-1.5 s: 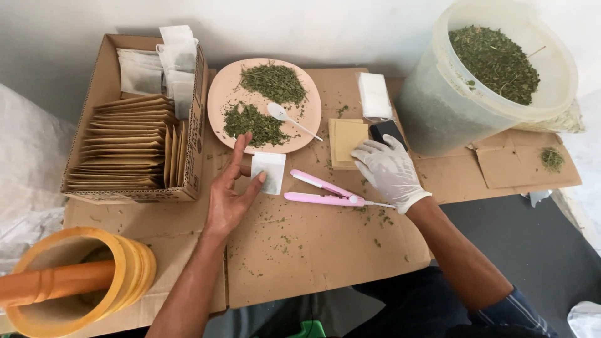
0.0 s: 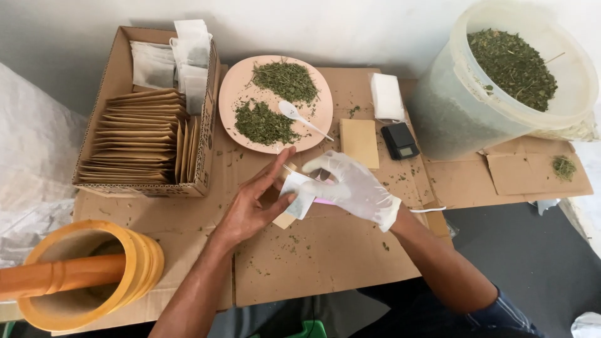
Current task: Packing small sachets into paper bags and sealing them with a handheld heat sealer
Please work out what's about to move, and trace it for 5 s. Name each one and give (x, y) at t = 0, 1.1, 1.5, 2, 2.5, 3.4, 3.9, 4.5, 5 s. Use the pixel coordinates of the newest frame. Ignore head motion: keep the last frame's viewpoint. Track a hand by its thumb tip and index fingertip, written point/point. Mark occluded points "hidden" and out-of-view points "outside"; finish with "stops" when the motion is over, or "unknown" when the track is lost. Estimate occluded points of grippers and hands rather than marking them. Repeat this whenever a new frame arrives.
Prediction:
white herb-filled sachet: (299, 193) (311, 197) (305, 220) (317, 216) (318, 215) hidden hidden hidden hidden
small brown paper bag: (285, 208) (289, 206) (294, 198) (302, 200) (299, 205) (302, 206) (301, 212) (308, 208) (305, 206)
left hand: (292, 196)/(288, 149) (283, 194)/(253, 137) (290, 199)/(279, 156) (306, 216)/(308, 183) (306, 220)/(310, 181) (295, 219)/(307, 172) (301, 218)/(313, 175) (313, 218)/(315, 179) (317, 216)/(310, 173)
right hand: (307, 190)/(306, 174) (306, 189)/(301, 192) (300, 197)/(296, 196) (296, 202)/(305, 202) (307, 199)/(306, 197) (311, 202)/(308, 194) (320, 212)/(315, 196) (325, 196)/(307, 185) (320, 198)/(314, 188)

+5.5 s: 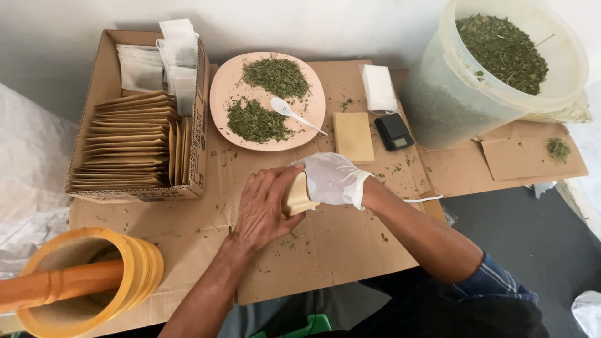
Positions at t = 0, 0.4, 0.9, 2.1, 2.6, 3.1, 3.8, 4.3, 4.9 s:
white herb-filled sachet: hidden hidden (315, 167) (284, 157) (286, 163) (288, 168) (284, 175) hidden hidden
small brown paper bag: (298, 195) (290, 191) (282, 188) (274, 183) (272, 182) (277, 182) (278, 186) (280, 183) (286, 175)
left hand: (304, 203)/(298, 167) (302, 200)/(288, 159) (299, 199)/(275, 155) (300, 196)/(258, 148) (293, 190)/(254, 148) (292, 190)/(260, 146) (291, 189)/(268, 147) (289, 191)/(275, 152) (269, 180)/(267, 159)
right hand: (302, 187)/(301, 179) (302, 186)/(305, 179) (322, 160)/(318, 152) (289, 164)/(284, 154) (286, 171)/(277, 148) (294, 178)/(293, 173) (284, 189)/(286, 183) (274, 202)/(270, 187) (293, 181)/(291, 168)

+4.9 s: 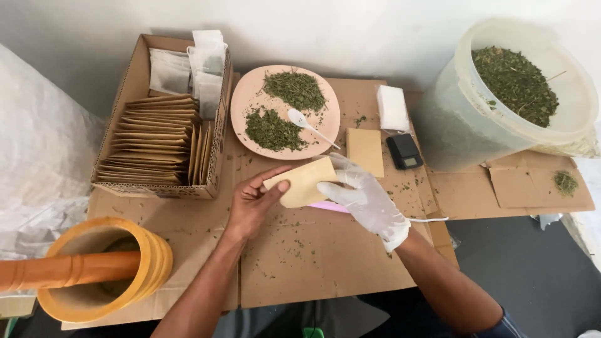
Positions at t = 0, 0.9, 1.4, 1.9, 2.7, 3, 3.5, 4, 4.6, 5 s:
small brown paper bag: (303, 182) (315, 181) (316, 182) (320, 193) (309, 179) (312, 205) (310, 210) (308, 218) (305, 223) (304, 225)
left hand: (286, 186)/(286, 166) (287, 187)/(293, 172) (291, 197)/(296, 183) (301, 211)/(305, 196) (297, 198)/(297, 179) (306, 207)/(307, 197) (305, 194)/(302, 204) (300, 193)/(307, 190) (298, 196)/(302, 193) (303, 202)/(305, 195)
right hand: (311, 189)/(310, 176) (327, 191)/(316, 184) (330, 197)/(322, 181) (321, 211)/(312, 188) (325, 186)/(340, 151) (328, 202)/(337, 205) (314, 195)/(318, 191) (319, 194)/(319, 195) (312, 206)/(311, 199) (315, 205)/(313, 200)

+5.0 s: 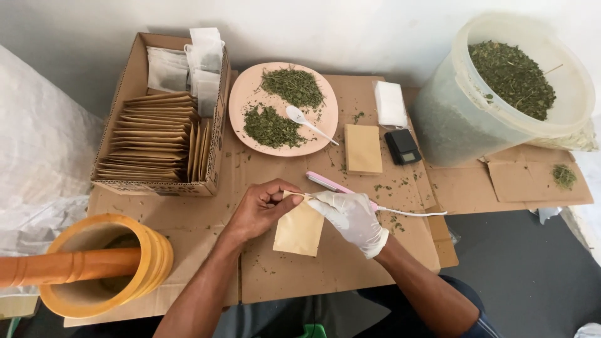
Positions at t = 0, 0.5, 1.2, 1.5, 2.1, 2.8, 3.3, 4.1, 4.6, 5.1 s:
small brown paper bag: (300, 224) (297, 223) (302, 218) (300, 215) (302, 211) (296, 229) (303, 226) (303, 211) (301, 218) (299, 207)
left hand: (298, 201)/(300, 195) (295, 196)/(293, 193) (299, 199)/(294, 203) (296, 190)/(295, 194) (305, 208)/(306, 180) (300, 206)/(304, 202) (297, 204)/(301, 197) (298, 202)/(302, 189) (296, 197)/(301, 189) (293, 192)/(297, 178)
right hand: (311, 204)/(309, 199) (312, 203)/(310, 203) (304, 209)/(307, 205) (301, 211)/(304, 200) (305, 210)/(306, 193) (309, 213)/(312, 215) (311, 207)/(311, 203) (321, 198)/(316, 198) (318, 203)/(314, 202) (321, 198)/(317, 197)

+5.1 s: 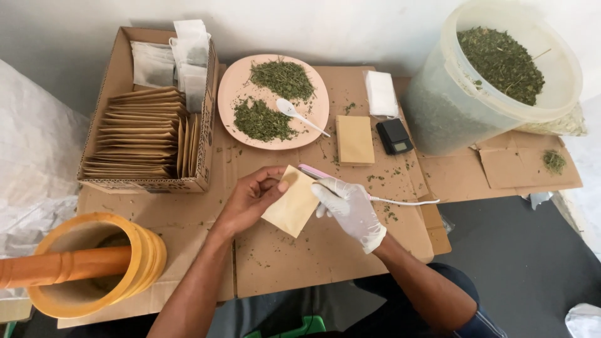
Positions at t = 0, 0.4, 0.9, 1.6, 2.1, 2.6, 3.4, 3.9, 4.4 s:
small brown paper bag: (293, 201) (299, 192) (293, 185) (299, 189) (304, 192) (304, 192) (300, 187) (296, 185) (295, 187)
pink handheld heat sealer: (323, 176) (323, 176) (340, 189) (347, 184) (332, 183) (334, 182) (330, 170) (329, 161) (334, 161)
left hand: (286, 185)/(290, 171) (289, 204)/(293, 180) (283, 196)/(285, 175) (290, 199)/(293, 184) (293, 204)/(298, 192) (293, 203)/(298, 192) (288, 188)/(292, 166) (292, 185)/(292, 162) (289, 184)/(287, 162)
right hand: (315, 191)/(311, 190) (344, 171)/(351, 159) (341, 205)/(345, 179) (337, 200)/(342, 167) (332, 197)/(334, 173) (331, 195)/(334, 175) (322, 187)/(325, 167) (317, 184)/(322, 166) (319, 183)/(320, 168)

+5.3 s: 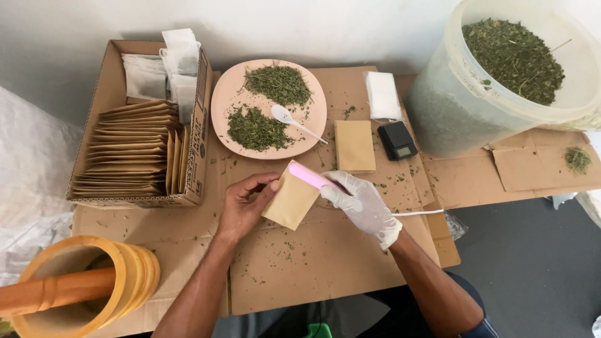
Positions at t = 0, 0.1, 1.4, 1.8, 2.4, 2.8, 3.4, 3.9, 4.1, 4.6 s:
small brown paper bag: (293, 196) (293, 197) (293, 200) (294, 203) (292, 203) (292, 202) (291, 203) (295, 208) stops
pink handheld heat sealer: (317, 180) (317, 181) (318, 185) (320, 186) (317, 187) (316, 187) (313, 192) (307, 198) stops
left hand: (277, 186)/(282, 178) (277, 186)/(282, 179) (279, 188)/(283, 184) (280, 189)/(284, 187) (280, 189)/(285, 185) (278, 191)/(283, 186) (289, 208)/(288, 173) (294, 207)/(295, 185) stops
right hand: (320, 188)/(320, 179) (320, 188)/(319, 180) (325, 188)/(318, 185) (326, 189)/(319, 192) (316, 198)/(320, 182) (317, 201)/(319, 181) (317, 203)/(318, 183) (313, 207)/(310, 187) stops

